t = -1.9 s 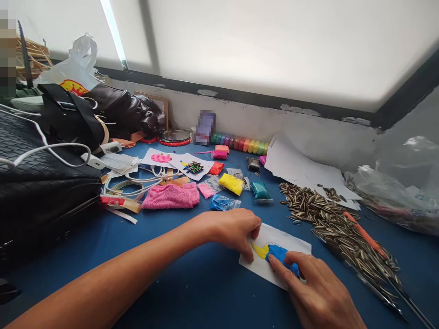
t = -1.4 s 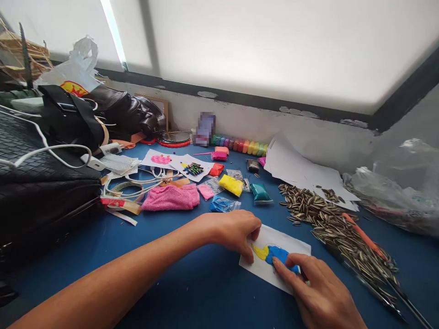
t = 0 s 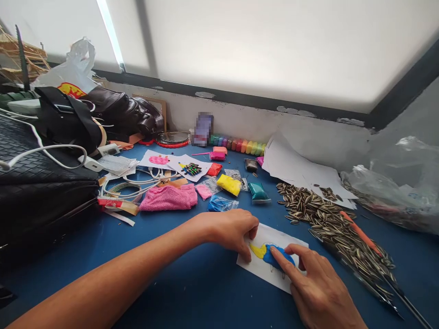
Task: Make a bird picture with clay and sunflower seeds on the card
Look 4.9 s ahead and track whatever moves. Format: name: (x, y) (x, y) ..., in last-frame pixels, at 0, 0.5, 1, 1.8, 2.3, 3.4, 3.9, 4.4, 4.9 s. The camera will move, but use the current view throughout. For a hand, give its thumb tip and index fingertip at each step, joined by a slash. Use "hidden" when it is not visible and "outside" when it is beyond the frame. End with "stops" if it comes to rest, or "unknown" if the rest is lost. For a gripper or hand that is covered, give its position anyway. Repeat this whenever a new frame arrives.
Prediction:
small pinch of blue clay: hidden hidden hidden hidden (281, 239) (271, 241) (267, 242) stops
left hand: (248, 265)/(250, 241) (248, 264)/(250, 241) (248, 263)/(249, 240) (273, 224)/(283, 220) (302, 237)/(280, 247) (252, 220)/(261, 230) (253, 232)/(259, 235) stops
right hand: (296, 271)/(271, 250) (301, 272)/(274, 258) (299, 271)/(275, 260) (292, 259)/(282, 240) (278, 240)/(272, 237) (276, 239)/(273, 245) (273, 239)/(268, 246) (277, 244)/(264, 242) (291, 253)/(265, 243)

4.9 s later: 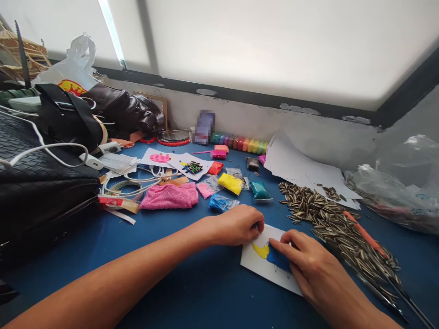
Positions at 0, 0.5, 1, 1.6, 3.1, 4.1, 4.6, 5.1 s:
left hand: (254, 232)/(260, 235) (254, 233)/(260, 234) (253, 232)/(260, 234) (253, 231)/(260, 234) (254, 232)/(260, 234) (254, 232)/(260, 235) (254, 233)/(260, 234) (258, 266)/(259, 236)
right hand: (294, 254)/(267, 244) (292, 257)/(265, 243) (293, 256)/(267, 248) (295, 251)/(271, 245) (298, 253)/(269, 242) (305, 258)/(277, 247) (304, 261)/(276, 248) (308, 263)/(276, 248)

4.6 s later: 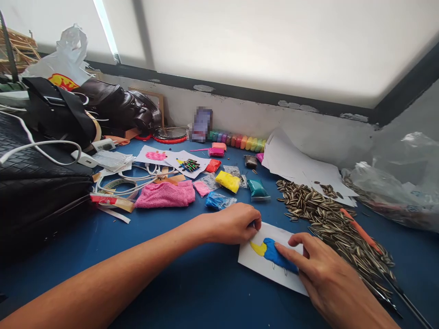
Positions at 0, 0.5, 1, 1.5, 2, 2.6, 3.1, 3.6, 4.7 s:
left hand: (251, 231)/(257, 232) (255, 264)/(256, 234) stops
right hand: (301, 258)/(273, 246) (304, 260)/(273, 245) (299, 259)/(269, 244) (303, 260)/(269, 242) (303, 261)/(270, 246) (302, 261)/(266, 244) (298, 257)/(267, 239) (302, 253)/(269, 237) (312, 263)/(275, 246)

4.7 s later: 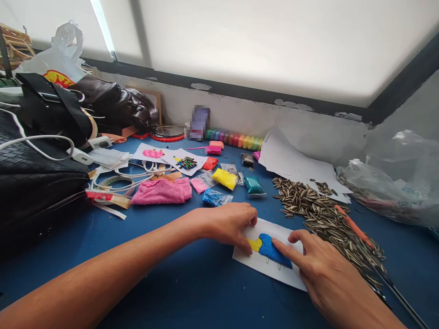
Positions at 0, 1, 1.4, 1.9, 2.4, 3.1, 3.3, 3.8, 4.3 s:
right hand: (306, 257)/(271, 241) (307, 271)/(271, 249) (305, 275)/(267, 251) (302, 270)/(266, 249) (297, 264)/(263, 243) (307, 264)/(274, 241) (302, 266)/(270, 244) (306, 264)/(272, 242) (309, 278)/(275, 253)

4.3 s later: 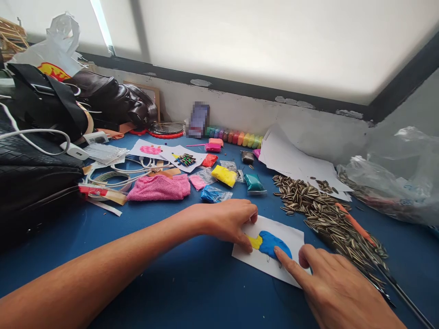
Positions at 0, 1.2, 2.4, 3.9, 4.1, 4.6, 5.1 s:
right hand: (311, 276)/(276, 251) (309, 262)/(276, 237) (305, 270)/(269, 247) (269, 250)/(276, 237) (276, 244)/(282, 231) (272, 248)/(276, 227) (274, 240)/(280, 221)

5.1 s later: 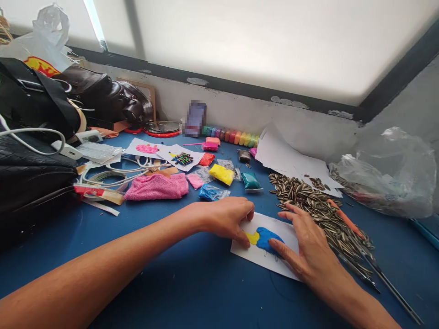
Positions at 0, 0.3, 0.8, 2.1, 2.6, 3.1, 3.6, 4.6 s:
small pinch of blue clay: hidden hidden hidden (280, 230) (280, 233) (281, 236) (272, 232) (271, 231)
left hand: (248, 249)/(248, 223) (249, 248)/(248, 223) (248, 248)/(249, 223) (288, 230)/(284, 239) (278, 227)/(273, 236) (251, 214)/(255, 216) (247, 217)/(251, 217) (247, 217)/(251, 216)
right hand: (271, 236)/(276, 217) (271, 237)/(276, 216) (269, 232)/(274, 213) (280, 233)/(275, 237) (283, 233)/(286, 244) (280, 235)/(283, 243) (273, 230)/(271, 237) (273, 230)/(271, 235)

